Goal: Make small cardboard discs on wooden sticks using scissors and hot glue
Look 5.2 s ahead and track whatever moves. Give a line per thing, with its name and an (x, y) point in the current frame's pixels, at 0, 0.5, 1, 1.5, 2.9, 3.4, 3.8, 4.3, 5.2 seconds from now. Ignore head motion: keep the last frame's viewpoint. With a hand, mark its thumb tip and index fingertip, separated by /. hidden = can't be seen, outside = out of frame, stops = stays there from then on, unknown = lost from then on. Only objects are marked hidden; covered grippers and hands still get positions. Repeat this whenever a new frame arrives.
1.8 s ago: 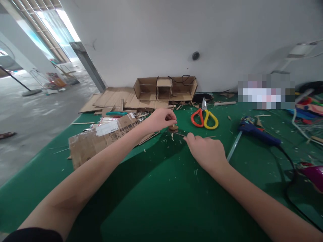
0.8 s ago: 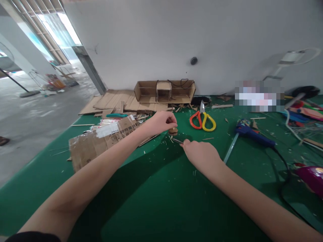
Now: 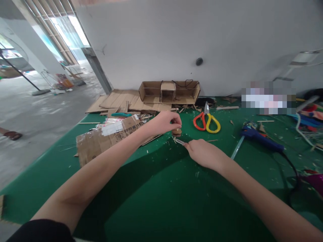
right hand: (186, 143)/(191, 154) (190, 141)/(197, 145) (187, 142)/(193, 146) (193, 144)/(189, 141) (194, 146)/(181, 138) (192, 146)/(180, 138) (191, 147)/(180, 139) (192, 144)/(182, 136) (191, 147)/(180, 139)

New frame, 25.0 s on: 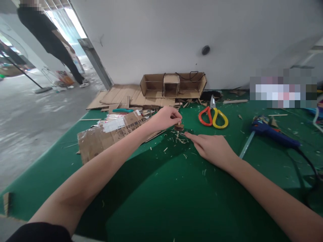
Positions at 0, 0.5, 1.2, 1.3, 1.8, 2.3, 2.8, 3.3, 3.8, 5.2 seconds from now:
cardboard discs on wooden stick: (179, 127) (178, 126) (187, 120) (190, 123) (187, 128) (187, 132) (187, 132) (188, 131) (187, 133) (189, 130)
slim metal utility knife: (191, 138) (191, 139) (204, 131) (207, 132) (227, 138) stops
left hand: (181, 120)/(182, 122) (180, 120)/(182, 121) (183, 114)/(182, 116) (184, 118)/(183, 119) (184, 130)/(182, 128) (184, 132)/(185, 131) (183, 131)/(184, 131) (183, 131)/(182, 136) (184, 133)/(184, 135) (180, 124)/(177, 135)
right hand: (196, 141)/(186, 134) (196, 141)/(185, 135) (201, 131)/(198, 121) (200, 130)/(196, 123) (194, 132)/(191, 129) (194, 133)/(190, 134) (195, 133)/(191, 134) (194, 133)/(191, 134) (193, 134)/(191, 134) (197, 130)/(194, 135)

